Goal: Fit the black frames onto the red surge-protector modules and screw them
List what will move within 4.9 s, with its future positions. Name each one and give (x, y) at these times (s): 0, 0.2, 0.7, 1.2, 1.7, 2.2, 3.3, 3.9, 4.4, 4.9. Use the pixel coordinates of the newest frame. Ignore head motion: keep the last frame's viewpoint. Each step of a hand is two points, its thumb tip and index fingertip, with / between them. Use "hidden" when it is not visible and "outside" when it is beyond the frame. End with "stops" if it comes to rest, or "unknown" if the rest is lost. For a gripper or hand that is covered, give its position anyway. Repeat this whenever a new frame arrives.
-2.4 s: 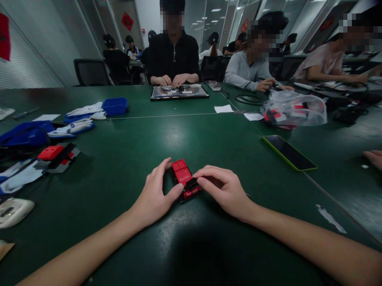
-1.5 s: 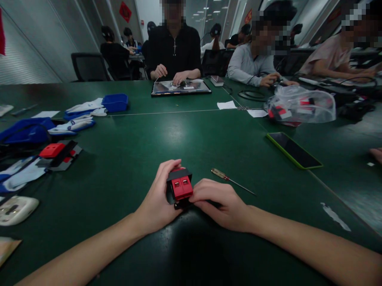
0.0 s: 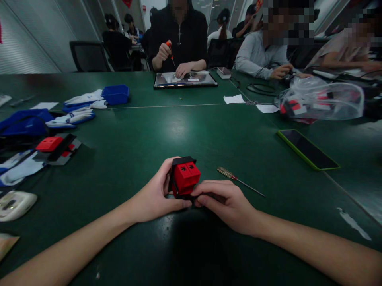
red surge-protector module with black frame: (184, 177) (184, 178) (185, 179) (185, 179) (185, 179) (185, 179) (186, 182) (176, 175) stops
small screwdriver: (238, 180) (238, 180) (238, 180) (238, 180) (238, 180) (238, 180) (238, 180) (227, 192) (216, 206) (217, 204)
left hand: (190, 205)/(187, 162) (190, 205)/(187, 162) (190, 205)/(187, 162) (190, 205)/(189, 164) (191, 202)/(189, 165) (192, 201)/(189, 165) (193, 200)/(189, 165) (187, 181)/(181, 163) (183, 175)/(177, 161) (184, 177)/(179, 161)
right hand: (198, 199)/(191, 200) (198, 201)/(190, 201) (197, 202)/(190, 200) (199, 203)/(192, 196) (196, 198)/(195, 199) (197, 196)/(195, 198) (197, 198)/(197, 200) (218, 177)/(210, 171) (247, 253)/(224, 243) (249, 256)/(224, 242)

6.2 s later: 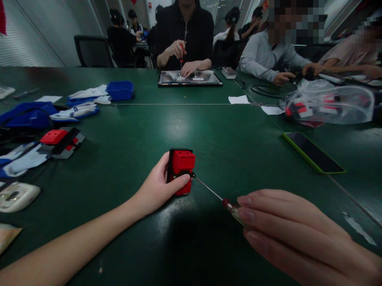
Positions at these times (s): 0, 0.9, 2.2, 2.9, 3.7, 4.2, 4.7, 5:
small screwdriver: hidden (229, 197) (229, 201) (229, 201) (231, 203) (220, 214) (217, 218) (217, 216)
left hand: (191, 176)/(185, 160) (192, 176)/(185, 159) (193, 177)/(186, 158) (192, 177)/(186, 158) (194, 178)/(187, 159) (195, 182)/(188, 159) stops

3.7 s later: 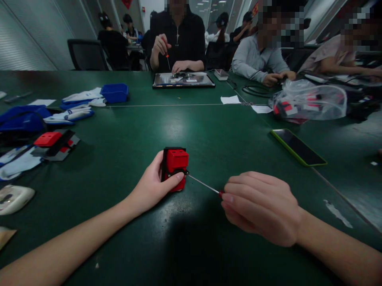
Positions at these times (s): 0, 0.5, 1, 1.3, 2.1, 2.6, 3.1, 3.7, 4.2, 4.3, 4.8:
red surge-protector module with black frame: (175, 168) (177, 167) (178, 168) (177, 167) (178, 168) (178, 167) (177, 167) (178, 167) (136, 135) (121, 125) (97, 113)
small screwdriver: (220, 194) (208, 203) (206, 208) (206, 207) (206, 209) (207, 209) (206, 207) (203, 204) (198, 191) (197, 195) (195, 192)
left hand: (186, 173)/(180, 156) (187, 177)/(181, 156) (188, 178)/(182, 156) (188, 177)/(181, 156) (188, 178)/(181, 156) (188, 177)/(181, 156) (187, 177)/(181, 156) (189, 179)/(182, 158) (144, 143)/(130, 120) (130, 132)/(114, 111) (110, 119)/(96, 103)
right hand: (226, 204)/(220, 204) (217, 216)/(208, 216) (211, 226)/(205, 219) (213, 222)/(205, 220) (213, 226)/(205, 220) (211, 221)/(205, 221) (209, 220)/(203, 217) (212, 220)/(206, 210) (203, 196)/(198, 193) stops

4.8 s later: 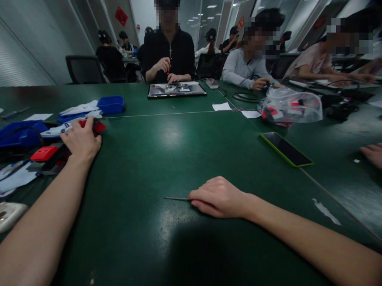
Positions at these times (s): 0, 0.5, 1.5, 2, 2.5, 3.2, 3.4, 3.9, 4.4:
small screwdriver: (187, 199) (186, 200) (186, 200) (187, 200) (196, 171) (205, 156) (208, 155) stops
black rectangular frame: (55, 159) (55, 159) (55, 159) (62, 144) (67, 135) (182, 177) (183, 177) (182, 181) (188, 185)
left hand: (107, 132)/(94, 117) (111, 132)/(101, 118) unknown
right hand: (195, 205)/(191, 203) (195, 205)/(192, 203) (195, 207)/(192, 204) (196, 206)/(192, 203) (200, 177)/(197, 173) (198, 177)/(193, 168) (195, 184)/(190, 172) (190, 189)/(187, 179) (195, 187)/(191, 186)

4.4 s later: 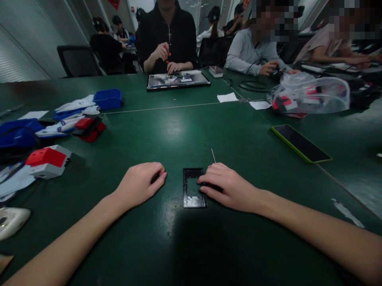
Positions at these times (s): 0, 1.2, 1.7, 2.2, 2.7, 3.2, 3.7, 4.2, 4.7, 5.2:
black rectangular frame: (194, 188) (201, 189) (201, 189) (201, 189) (206, 180) (206, 181) (206, 185) stops
red and grey surge-protector module: (48, 161) (48, 161) (94, 168) (138, 175) (179, 181) (184, 183) stops
small black clamp bracket: hidden hidden hidden hidden (69, 160) (69, 160) (81, 158) (129, 156) (161, 163) (162, 168)
right hand: (202, 189)/(197, 186) (203, 191)/(200, 187) (203, 191)/(200, 188) (203, 185)/(201, 184) (206, 175)/(204, 178) (206, 176)/(208, 180) (206, 176)/(207, 181) (206, 177)/(205, 180) (214, 154)/(211, 154) (211, 162)/(206, 161)

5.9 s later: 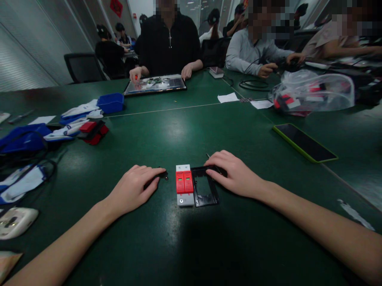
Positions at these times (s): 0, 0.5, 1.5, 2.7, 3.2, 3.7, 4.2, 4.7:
red and grey surge-protector module: (184, 184) (184, 184) (184, 184) (184, 184) (183, 189) (183, 195) stops
left hand: (158, 179)/(166, 172) (160, 181)/(164, 174) (162, 184)/(151, 189) (177, 206)/(182, 171) (177, 208)/(180, 176) (174, 208)/(181, 185) (174, 210)/(183, 195) (174, 209)/(184, 191)

